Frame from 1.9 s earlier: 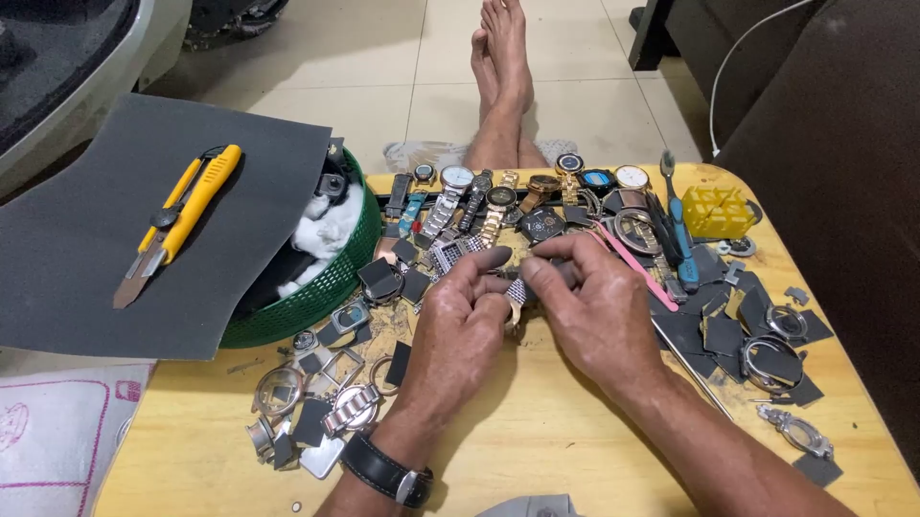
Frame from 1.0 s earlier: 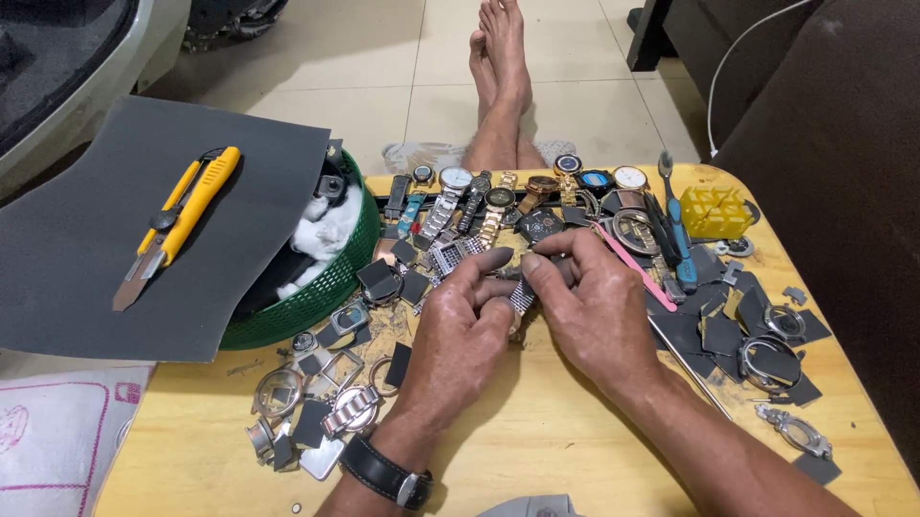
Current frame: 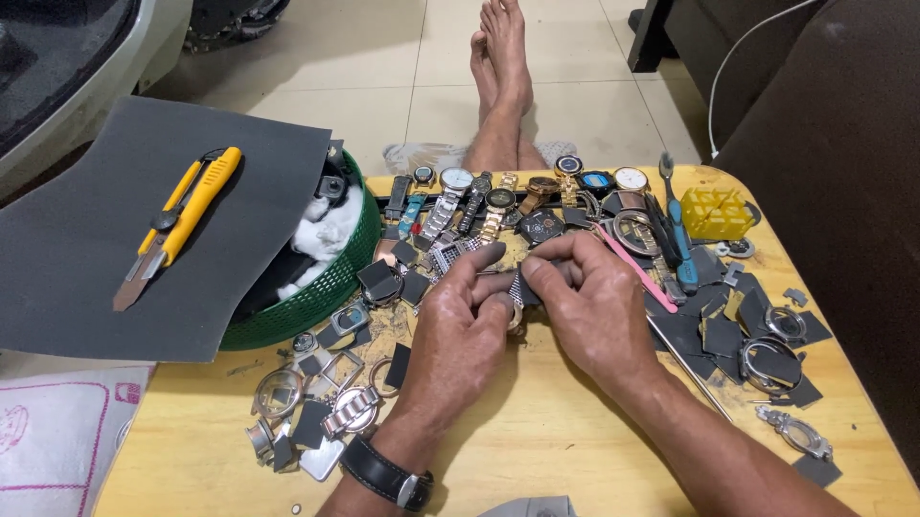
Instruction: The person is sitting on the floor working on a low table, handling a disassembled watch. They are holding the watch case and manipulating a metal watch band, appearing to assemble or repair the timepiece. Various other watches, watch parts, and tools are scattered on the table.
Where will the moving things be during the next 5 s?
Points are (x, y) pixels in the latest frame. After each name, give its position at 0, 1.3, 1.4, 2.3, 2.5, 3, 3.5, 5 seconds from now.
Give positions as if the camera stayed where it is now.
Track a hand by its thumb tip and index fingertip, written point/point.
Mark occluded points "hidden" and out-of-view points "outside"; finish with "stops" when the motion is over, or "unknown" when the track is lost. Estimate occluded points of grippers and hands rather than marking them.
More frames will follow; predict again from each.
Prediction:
left hand: (497, 307)/(498, 246) (497, 310)/(500, 248) (496, 307)/(495, 242) (498, 305)/(494, 247) (504, 301)/(495, 250) (501, 319)/(496, 245) (496, 318)/(496, 247) (507, 314)/(537, 294)
right hand: (527, 270)/(527, 261) (537, 260)/(537, 249) (532, 268)/(532, 259) (535, 264)/(539, 253) (538, 260)/(544, 251) (536, 259)/(543, 244) (534, 261)/(541, 244) (536, 268)/(529, 258)

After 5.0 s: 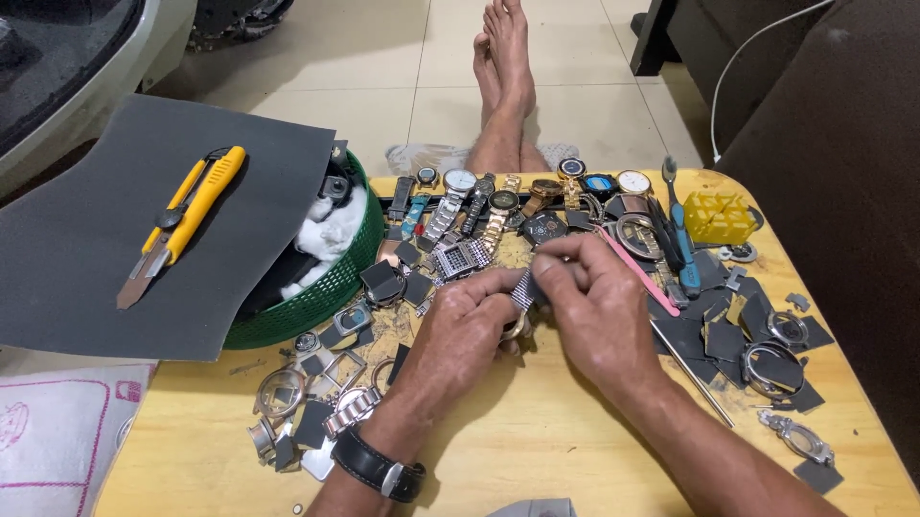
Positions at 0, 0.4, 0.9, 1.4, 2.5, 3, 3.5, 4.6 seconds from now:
small dark sandpaper piece: (535, 289) (533, 292) (537, 279) (548, 274) (536, 289) (534, 292) (549, 283) (529, 293)
left hand: (509, 313)/(539, 293) (505, 314)/(532, 290) (508, 315)/(528, 282) (516, 308)/(526, 278) (517, 282)/(535, 287) (513, 280)/(531, 282) (515, 282)/(534, 282) (508, 272)/(524, 289)
right hand: (538, 267)/(531, 258) (537, 268)/(530, 257) (547, 253)/(544, 245) (560, 247)/(559, 239) (543, 261)/(549, 244) (538, 271)/(551, 245) (552, 258)/(562, 238) (539, 269)/(544, 247)

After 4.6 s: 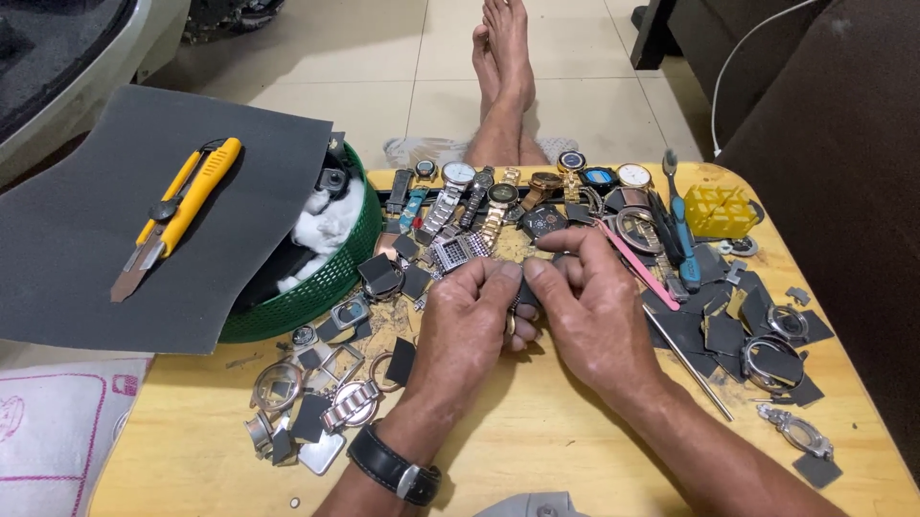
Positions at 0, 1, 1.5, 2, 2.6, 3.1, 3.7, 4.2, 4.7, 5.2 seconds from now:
small dark sandpaper piece: (528, 290) (533, 280) (527, 284) (526, 282) (528, 271) (520, 276) (522, 272) (516, 275) (521, 277) (525, 280)
left hand: (507, 270)/(522, 287) (505, 264)/(521, 280) (502, 260)/(517, 280) (501, 257)/(516, 279) (505, 258)/(520, 280) (498, 254)/(518, 273) (497, 256)/(517, 275) (496, 255)/(516, 279) (501, 257)/(518, 284) (502, 264)/(518, 274)
right hand: (538, 266)/(543, 244) (544, 250)/(548, 236) (538, 262)/(546, 238) (540, 257)/(548, 233) (537, 246)/(545, 224) (527, 252)/(535, 238) (523, 248)/(536, 233) (526, 253)/(536, 242) (530, 255)/(535, 244) (530, 259)/(532, 249)

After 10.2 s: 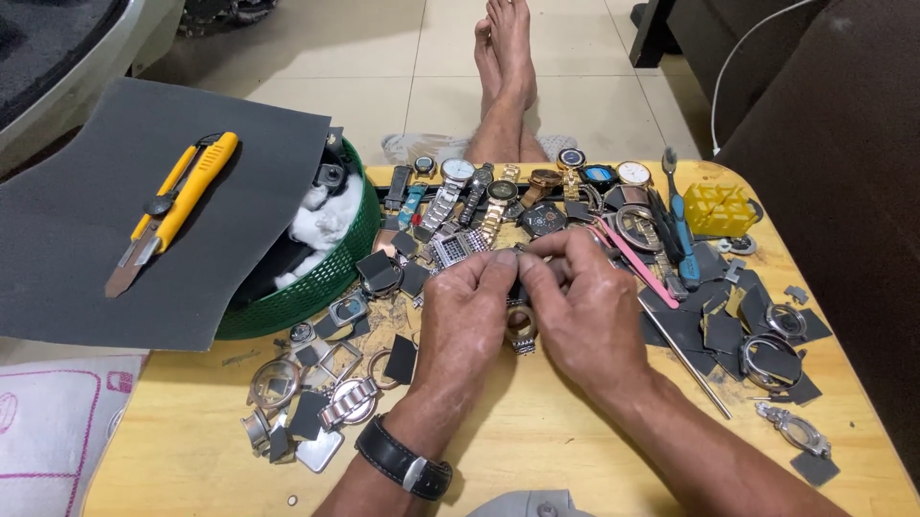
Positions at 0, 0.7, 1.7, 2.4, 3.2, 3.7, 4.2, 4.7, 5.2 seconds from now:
small dark sandpaper piece: (519, 281) (526, 272) (525, 277) (534, 267) (526, 278) (528, 277) (522, 278) (531, 281) (520, 290)
left hand: (507, 261)/(532, 275) (504, 261)/(528, 268) (506, 271)/(508, 252) (507, 272)/(513, 252) (505, 268)/(513, 252) (502, 270)/(513, 254) (504, 267)/(519, 252) (502, 268)/(507, 251) (496, 266)/(507, 251)
right hand: (524, 261)/(527, 252) (535, 251)/(537, 244) (540, 253)/(539, 248) (547, 242)/(550, 238) (537, 252)/(536, 247) (538, 255)/(537, 248) (532, 257)/(532, 251) (540, 262)/(539, 254) (526, 267)/(528, 261)

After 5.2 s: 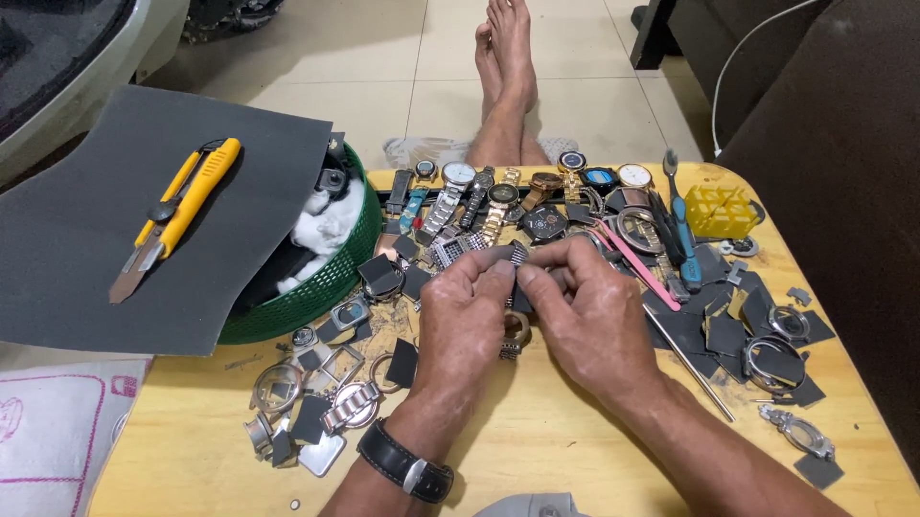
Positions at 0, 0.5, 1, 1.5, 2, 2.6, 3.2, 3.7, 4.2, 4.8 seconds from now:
left hand: (497, 272)/(508, 256) (506, 269)/(512, 258) (506, 263)/(509, 255) (505, 264)/(499, 256) (505, 261)/(496, 251) (504, 262)/(492, 250) (497, 259)/(486, 250) (509, 267)/(497, 253) (511, 269)/(494, 247) (510, 262)/(514, 245)

